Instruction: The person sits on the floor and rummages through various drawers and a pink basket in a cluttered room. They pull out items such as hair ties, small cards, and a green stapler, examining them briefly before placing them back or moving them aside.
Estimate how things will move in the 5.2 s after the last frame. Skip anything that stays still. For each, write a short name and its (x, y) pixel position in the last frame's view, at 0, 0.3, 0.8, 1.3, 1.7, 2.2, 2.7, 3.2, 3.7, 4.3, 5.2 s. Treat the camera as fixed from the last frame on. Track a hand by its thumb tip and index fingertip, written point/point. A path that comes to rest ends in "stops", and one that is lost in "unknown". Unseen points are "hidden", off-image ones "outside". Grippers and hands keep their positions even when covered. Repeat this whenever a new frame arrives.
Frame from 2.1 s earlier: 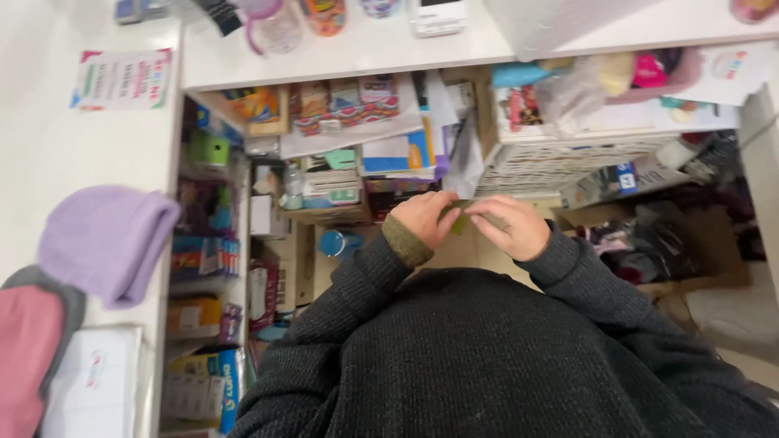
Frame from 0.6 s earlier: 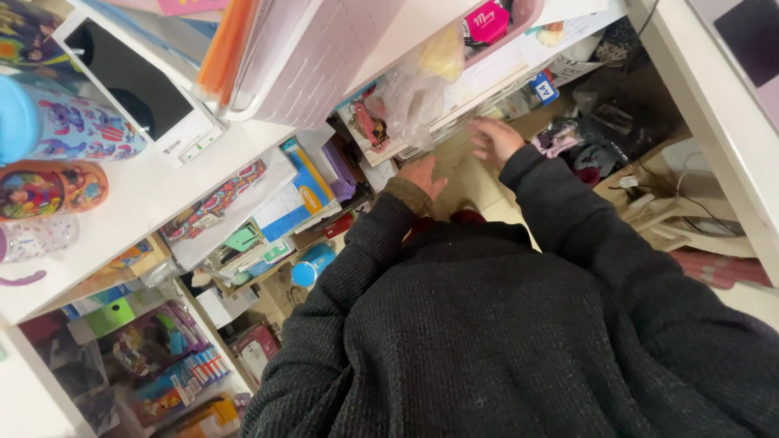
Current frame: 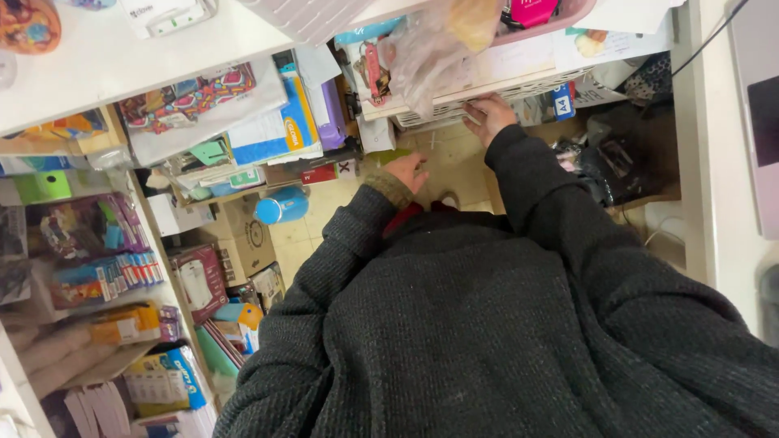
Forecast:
white wicker drawer: (487, 102) (485, 99) (493, 111) (494, 125) (494, 137) (495, 138) (480, 137) (482, 114) (465, 101) stops
clear plastic bag with yellow item: (441, 46) (441, 46) (441, 46) (441, 46) (441, 46) (441, 46) (441, 46) (441, 46) (424, 55) (465, 21) (473, 23)
pink plastic basket: (536, 19) (536, 19) (536, 19) (536, 19) (536, 19) (536, 19) (536, 19) (536, 19) (536, 19) (503, 38) (506, 48)
black headband with hot pink tag: (533, 10) (533, 10) (533, 10) (533, 10) (533, 10) (533, 10) (533, 10) (533, 10) (533, 10) (533, 10) (511, 32)
left hand: (427, 174)/(423, 160) (428, 172)/(424, 157) (427, 166)/(421, 152) (419, 176)/(414, 171) (407, 176)/(404, 172) (407, 171)/(408, 167) (417, 181)/(405, 178) (420, 172)/(409, 169) (440, 121)/(427, 69) (458, 41)/outside (468, 81)/(431, 8)
right hand: (477, 103)/(479, 96) (474, 99)/(476, 93) (476, 129)/(472, 113) (477, 159)/(472, 144) (478, 173)/(471, 165) (477, 179)/(471, 173) (481, 160)/(472, 169) (481, 116)/(471, 119) (482, 94)/(475, 101) (504, 50)/(495, 61) (499, 69)/(505, 57)

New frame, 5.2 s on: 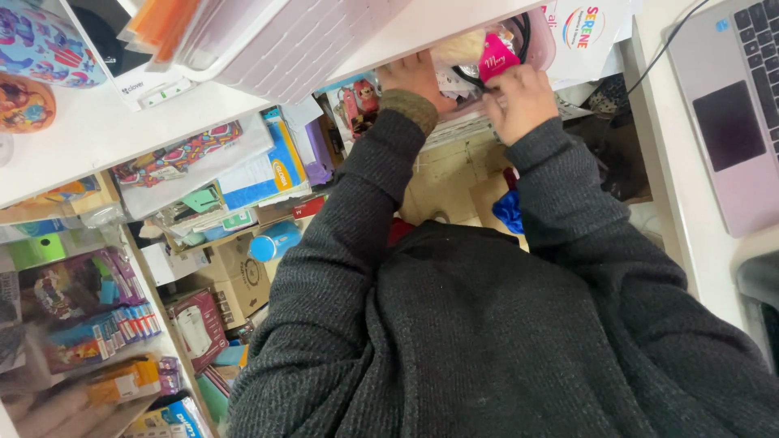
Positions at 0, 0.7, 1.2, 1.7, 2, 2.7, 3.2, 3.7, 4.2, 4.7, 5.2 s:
clear plastic bag with yellow item: (456, 49) (479, 53) (487, 47) (483, 40) (480, 36) hidden hidden hidden hidden hidden hidden
black headband with hot pink tag: (495, 58) (506, 66) (516, 58) (515, 45) (511, 43) hidden hidden hidden hidden hidden hidden
left hand: (457, 107)/(414, 40) (468, 75)/(458, 29) (465, 76)/(447, 43) (439, 88)/(419, 62) (463, 79)/(466, 37) (461, 51)/(453, 31) (463, 69)/(447, 35) (453, 52)/(442, 35) (446, 55)/(438, 37) stops
right hand: (488, 97)/(493, 86) (498, 115)/(483, 106) (485, 122)/(501, 54) (491, 123)/(492, 79) (485, 123)/(478, 85) (483, 82)/(513, 48) (468, 91)/(470, 55) (495, 104)/(490, 92) (492, 60)/(501, 25) (528, 45)/(533, 10) (479, 58)/(490, 34)

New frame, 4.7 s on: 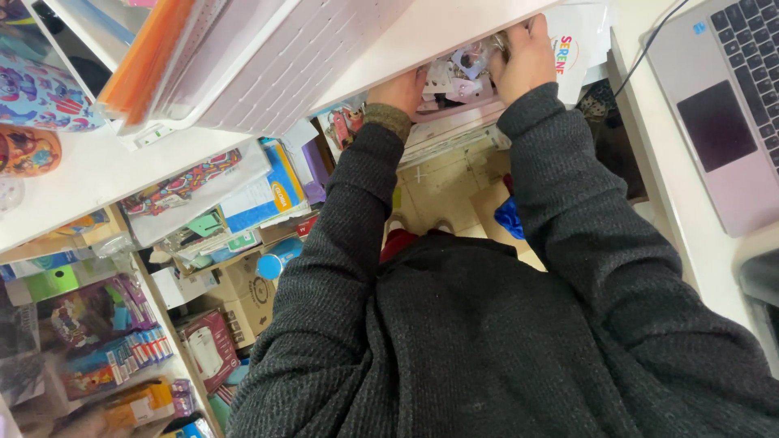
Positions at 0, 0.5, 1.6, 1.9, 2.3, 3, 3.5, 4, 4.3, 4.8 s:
white wicker drawer: hidden hidden hidden hidden hidden hidden (432, 195) (432, 195) (426, 191) (419, 212)
pink plastic basket: (467, 75) (463, 72) (466, 74) (465, 76) (463, 77) (456, 108) (456, 108) hidden hidden hidden
black headband with hot pink tag: hidden hidden hidden hidden (450, 55) (462, 86) hidden hidden hidden hidden
left hand: (426, 69)/(418, 49) (424, 70)/(417, 49) (421, 71)/(417, 56) (422, 73)/(417, 56) (425, 81)/(418, 53) (397, 193)/(404, 180) (409, 249)/(409, 237) (418, 229)/(411, 213) (408, 210)/(404, 196) (392, 204)/(393, 198)
right hand: (502, 53)/(503, 20) (461, 68)/(470, 44) (447, 93)/(452, 80) (465, 71)/(467, 63) (423, 115)/(441, 101) (485, 191)/(474, 185) (450, 237)/(445, 231) (437, 210)/(437, 203) (427, 183)/(428, 169) (436, 195)/(433, 182)

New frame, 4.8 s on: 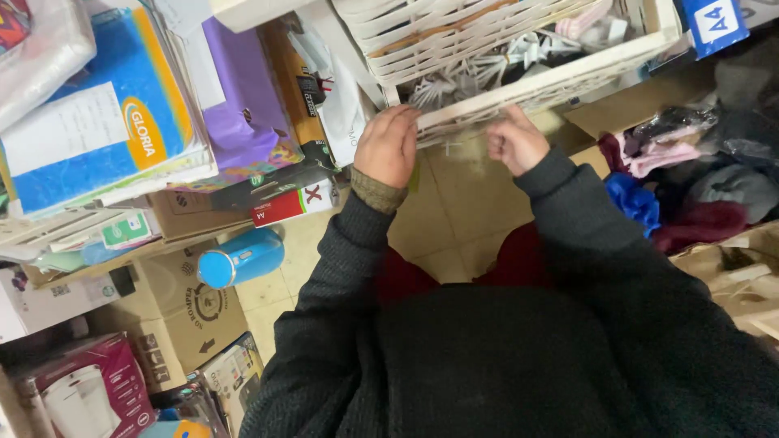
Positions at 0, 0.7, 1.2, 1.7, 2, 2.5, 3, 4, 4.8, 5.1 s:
white wicker drawer: (529, 71) (528, 123) (531, 125) (532, 120) (533, 116) (518, 122) (530, 126) stops
bundle of white plastic hooks: (484, 63) (484, 63) (484, 63) (484, 63) (475, 94) (473, 106) (489, 110) stops
pink striped small box: (584, 22) (584, 22) (584, 22) (584, 22) (584, 22) (584, 22) (568, 87) (557, 103) (514, 98) (491, 120)
pink striped small box: hidden (593, 62) (593, 62) (593, 62) (593, 62) (593, 62) (593, 62) (593, 62) (566, 71) (558, 107)
left hand: (411, 125)/(415, 111) (451, 206)/(454, 192) (460, 211)/(462, 190) (462, 214)/(449, 180) (458, 215)/(444, 198) (460, 212)/(446, 200) (474, 212)/(457, 176) (460, 216)/(452, 197) stops
right hand: (494, 129)/(491, 104) (506, 205)/(506, 180) (518, 213)/(514, 193) (479, 161)/(473, 131) (470, 129)/(451, 105) (494, 84)/(501, 63) (555, 87)/(583, 44) (537, 123)/(549, 109) (497, 140)/(536, 84) (469, 152)/(486, 102)

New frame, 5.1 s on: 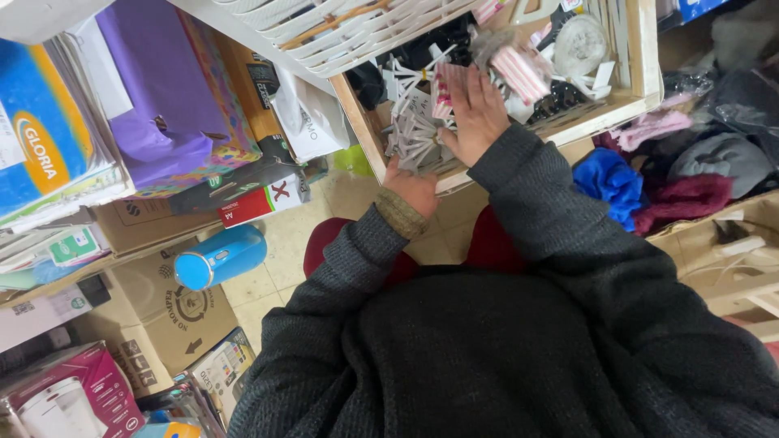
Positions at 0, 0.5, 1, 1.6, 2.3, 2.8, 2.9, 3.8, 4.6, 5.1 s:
white wicker drawer: (502, 100) (499, 102) (498, 100) (509, 87) (407, 55) stops
white wicker drawer: hidden hidden hidden hidden (417, 88) (447, 83) (443, 80) (479, 94) (469, 96) (472, 96)
white roll in clear wrap: (581, 46) (579, 41) (532, 27) (532, 12) hidden hidden hidden hidden hidden hidden
clear packet of dark accessories: hidden hidden hidden hidden hidden hidden hidden (423, 126) (404, 133) (411, 133)
left hand: (437, 202)/(426, 187) (436, 200)/(426, 185) (438, 198)/(429, 179) (429, 175)/(423, 142) (403, 149)/(391, 119) (399, 150)/(399, 130) (398, 150)/(400, 133) (411, 163)/(411, 143) (418, 180)/(403, 145) (419, 186)/(405, 147)
right hand: (442, 131)/(456, 75) (556, 69)/(582, 47) (584, 60)/(597, 14) (534, 139)/(507, 121) (467, 68)/(467, 35) (443, 70)/(445, 62) (446, 67)/(449, 61) (476, 131)/(475, 133) (419, 141)/(415, 125) (423, 126)/(432, 123)

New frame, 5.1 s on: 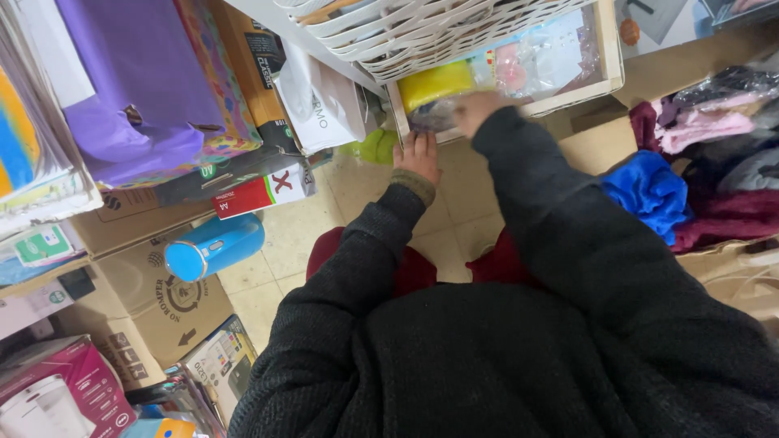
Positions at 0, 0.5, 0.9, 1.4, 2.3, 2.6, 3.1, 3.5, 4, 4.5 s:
small white earring card: hidden hidden hidden hidden hidden (540, 44) (540, 44) (546, 38) (514, 110) (521, 89)
left hand: (441, 171)/(429, 130) (442, 168)/(428, 126) (441, 169)/(427, 127) (439, 168)/(426, 127) (441, 170)/(425, 128) (439, 167)/(426, 127) (436, 165)/(423, 125) (440, 168)/(426, 126) (458, 170)/(441, 154) (434, 141)/(439, 140)
right hand: (451, 108)/(459, 105) (474, 103)/(486, 89) (464, 109)/(484, 76) (462, 111)/(488, 78) (474, 109)/(501, 91) (487, 127)/(509, 108) (539, 66)/(556, 45) (554, 47)/(572, 33) (540, 118)/(535, 115) (539, 100)/(536, 99)

